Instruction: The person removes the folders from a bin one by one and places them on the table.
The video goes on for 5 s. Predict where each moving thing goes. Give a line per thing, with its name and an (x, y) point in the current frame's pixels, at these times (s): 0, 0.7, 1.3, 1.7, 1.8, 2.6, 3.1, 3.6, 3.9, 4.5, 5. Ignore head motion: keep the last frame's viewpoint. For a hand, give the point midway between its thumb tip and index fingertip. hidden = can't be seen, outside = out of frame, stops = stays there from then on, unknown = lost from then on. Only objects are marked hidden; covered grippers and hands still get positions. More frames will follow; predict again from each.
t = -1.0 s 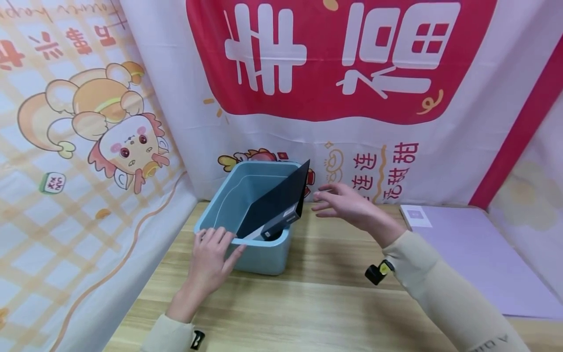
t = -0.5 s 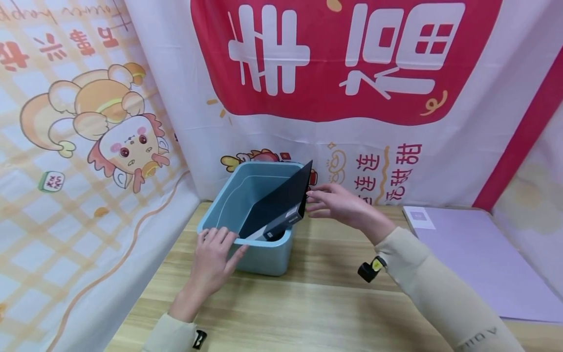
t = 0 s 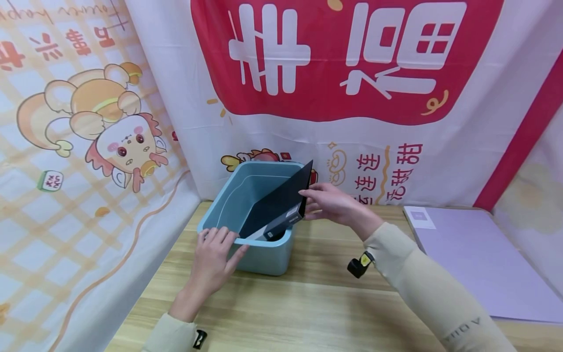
black folder: (279, 207) (279, 207) (277, 203) (278, 204) (277, 204) (279, 199) (282, 196) (286, 194) (292, 190) (301, 189) (310, 190)
right hand: (299, 190) (299, 190) (301, 189) (304, 189) (304, 189) (305, 189) (311, 188) (317, 184) (323, 182) (335, 183) (345, 184)

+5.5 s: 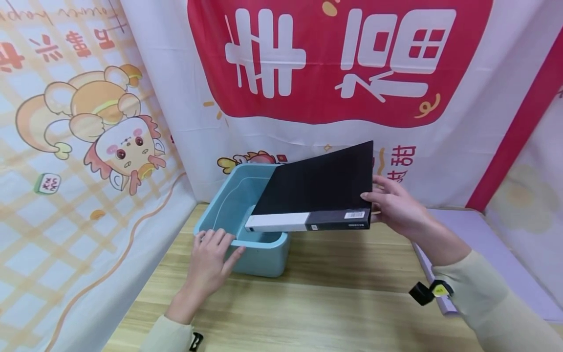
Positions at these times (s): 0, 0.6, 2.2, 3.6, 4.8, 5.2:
black folder: (317, 190) (336, 187) hidden (367, 257) (362, 257) (360, 257)
right hand: (354, 186) (378, 184) unknown

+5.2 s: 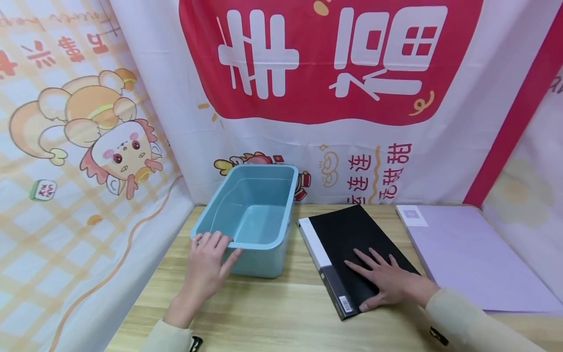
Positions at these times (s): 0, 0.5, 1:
right hand: (348, 282) (335, 275) (338, 269)

